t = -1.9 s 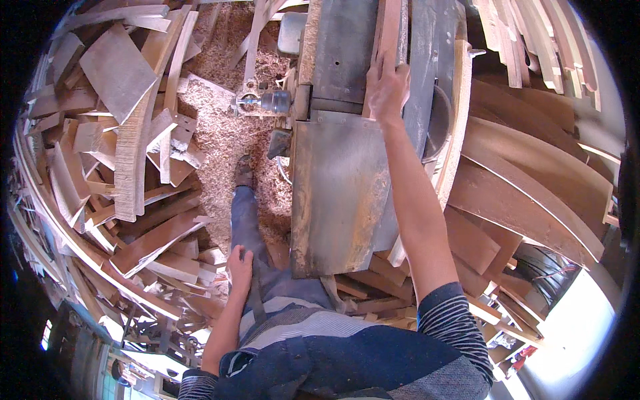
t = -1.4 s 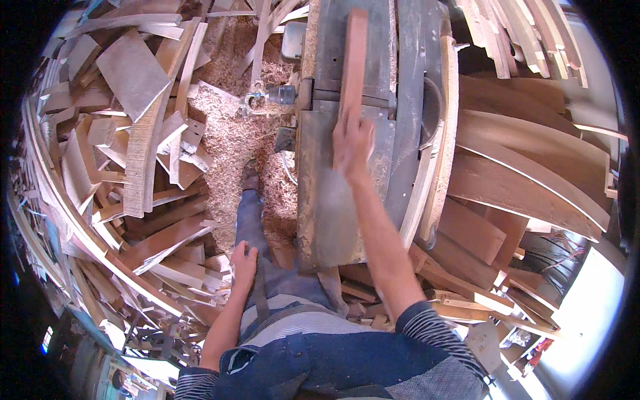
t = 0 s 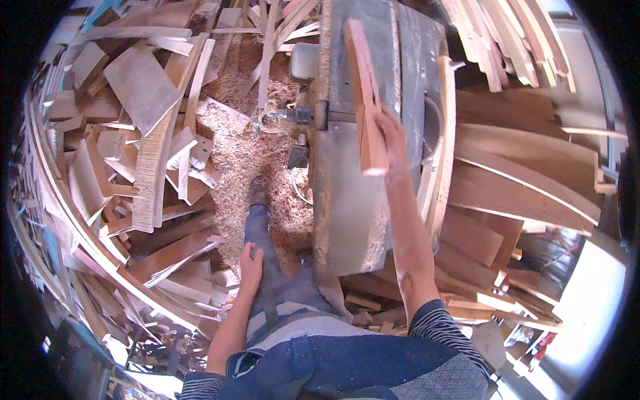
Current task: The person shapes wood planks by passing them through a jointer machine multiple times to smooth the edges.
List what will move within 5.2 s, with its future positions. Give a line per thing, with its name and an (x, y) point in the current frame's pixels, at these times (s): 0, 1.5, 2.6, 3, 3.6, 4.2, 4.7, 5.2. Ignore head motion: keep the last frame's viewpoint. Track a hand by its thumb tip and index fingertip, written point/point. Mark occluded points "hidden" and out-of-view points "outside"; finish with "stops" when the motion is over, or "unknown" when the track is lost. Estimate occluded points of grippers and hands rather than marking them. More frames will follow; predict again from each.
reddish curved wood plank: (366, 98) (333, 192) (346, 141) (351, 114) (354, 87) (368, 51) (371, 165) (336, 216)
left hand: (262, 249)/(256, 244) (349, 176)/(346, 160) (361, 111)/(359, 95) (363, 79)/(362, 61) (368, 41)/(365, 26) (273, 208)/(260, 192) (313, 214)/(308, 200) (351, 206)/(346, 187)
right hand: (380, 116)/(376, 106) (331, 253)/(337, 233) (338, 198)/(348, 172) (345, 160)/(354, 131) (349, 113)/(358, 92) (361, 78)/(369, 56) (371, 227)/(377, 201) (330, 269)/(338, 251)

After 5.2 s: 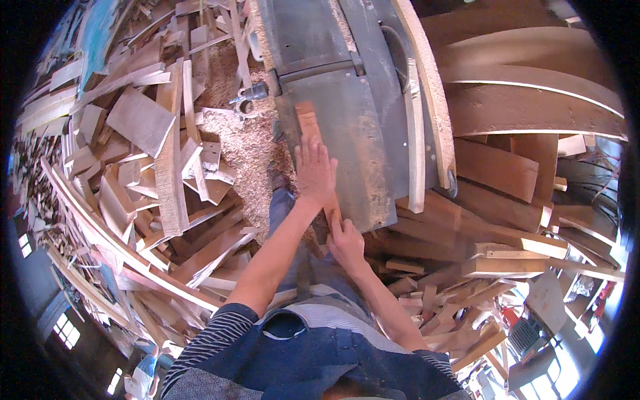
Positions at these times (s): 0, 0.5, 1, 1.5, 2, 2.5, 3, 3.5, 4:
reddish curved wood plank: (322, 175) (313, 151) (311, 150) (312, 145) (308, 128) (306, 109) (305, 89) (295, 50) (287, 13)
pale narrow wooden stick: (415, 135) (415, 135) (411, 174) (394, 170) stops
left hand: (334, 161)/(322, 143) (316, 121)/(307, 108) (314, 117)/(305, 105) (315, 113)/(306, 100) (316, 105)/(308, 93) (313, 84)/(306, 71) (311, 57)/(304, 46) (239, 150)/(227, 143) (249, 248)/(236, 243)
right hand: (334, 233)/(335, 211) (345, 197)/(357, 177) (399, 231)/(407, 232) (355, 215)/(364, 196) (321, 189)/(321, 163) (321, 169)/(318, 143) (315, 140)/(313, 112) (306, 89)/(304, 67) (298, 42)/(298, 22)

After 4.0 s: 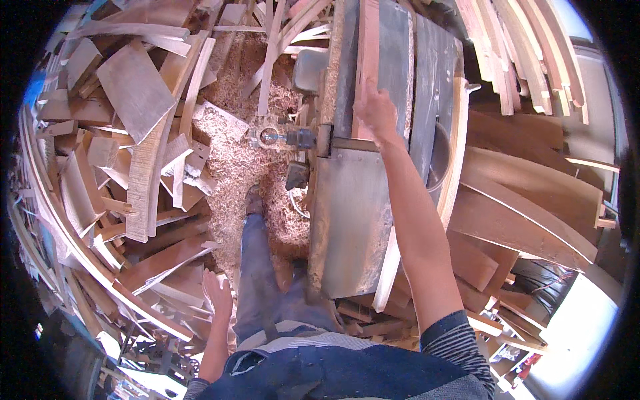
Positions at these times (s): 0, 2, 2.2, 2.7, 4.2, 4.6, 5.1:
reddish curved wood plank: (368, 62) (380, 303) (392, 318) (401, 318) (368, 305) (359, 285) (336, 269)
left hand: (226, 280)/(212, 269) (376, 268)/(385, 257) (388, 290)/(397, 280) (411, 302)/(423, 277) (362, 263)/(384, 279) (350, 231)/(372, 241) (349, 254)/(342, 239)
right hand: (363, 100)/(372, 78) (395, 337)/(380, 322) (404, 345)/(386, 335) (402, 341)/(388, 330) (396, 347)/(370, 324) (367, 343)/(363, 326) (324, 315)/(339, 301)

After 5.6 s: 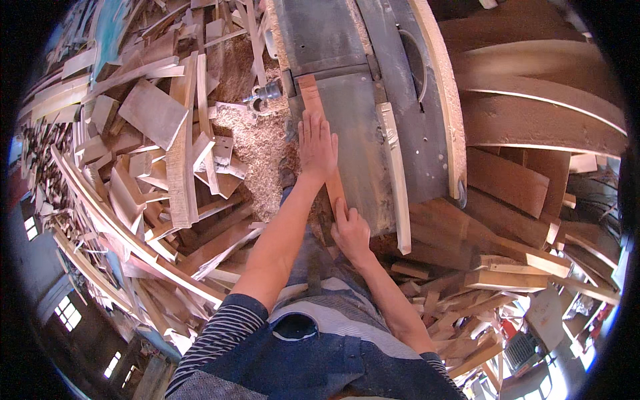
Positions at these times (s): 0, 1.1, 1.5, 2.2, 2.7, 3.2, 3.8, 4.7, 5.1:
reddish curved wood plank: (325, 155) (315, 80) (311, 50) (303, 4) (322, 89) (354, 190) (323, 153) (312, 95) (312, 69)
left hand: (335, 136)/(324, 119) (320, 44)/(310, 30) (315, 13)/outside (237, 212)/(223, 206) (259, 191)/(245, 178) (343, 191)/(332, 171) (333, 139)/(320, 120) (319, 62)/(307, 44) (315, 28)/(300, 11)
right hand: (339, 223)/(341, 200) (327, 134)/(325, 105) (318, 92)/(317, 65) (316, 41)/(316, 17) (369, 141)/(346, 114) (362, 259)/(367, 234) (339, 220)/(338, 200) (325, 150)/(323, 124) (319, 110)/(317, 84)

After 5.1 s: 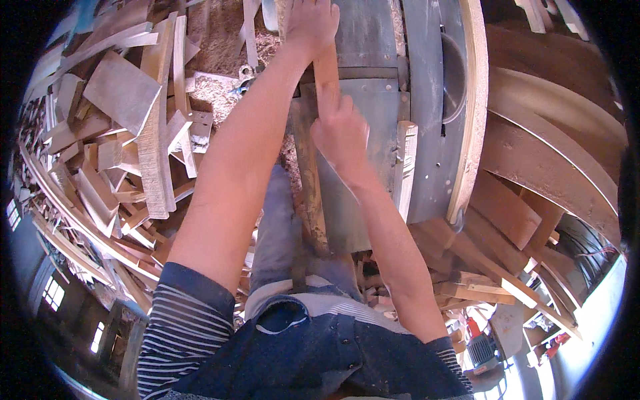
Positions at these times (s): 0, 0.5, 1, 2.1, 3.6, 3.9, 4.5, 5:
reddish curved wood plank: (325, 62) outside (317, 41) (344, 195) (328, 99) (330, 80) (334, 38) (328, 11)
left hand: (337, 6)/outside (221, 111)/(201, 98) (254, 186)/(245, 166) (345, 220)/(354, 217) (342, 89)/(334, 60) (345, 50)/(336, 21) (348, 1)/outside outside
right hand: (327, 117)/(330, 85) (323, 46)/(332, 14) (331, 116)/(338, 83) (344, 257)/(354, 254) (330, 178)/(333, 150) (330, 143)/(334, 117) (332, 86)/(337, 57) (327, 52)/(332, 17)

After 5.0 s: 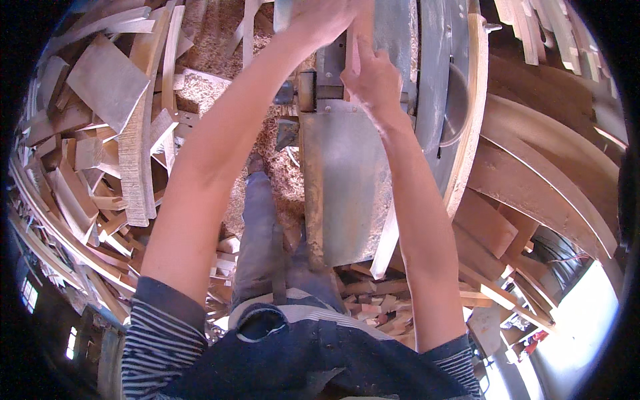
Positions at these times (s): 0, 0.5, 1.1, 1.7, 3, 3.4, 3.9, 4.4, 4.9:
reddish curved wood plank: (360, 30) (372, 13) (374, 257) (438, 284) (422, 292) (415, 288) (409, 290) (403, 284) (407, 267)
left hand: (360, 4)/outside (246, 224)/(227, 204) (346, 211)/(361, 199) (430, 284)/(449, 257) (423, 305)/(430, 278) (406, 274)/(414, 254) (390, 261)/(410, 259) (389, 292)/(418, 277) (403, 290)/(414, 281)
right hand: (351, 70)/(361, 36) (361, 63)/(375, 33) (406, 306)/(384, 295) (427, 316)/(427, 294) (426, 309)/(414, 311) (429, 316)/(418, 309) (425, 324)/(423, 310) (421, 318)/(420, 299) (410, 304)/(408, 291)

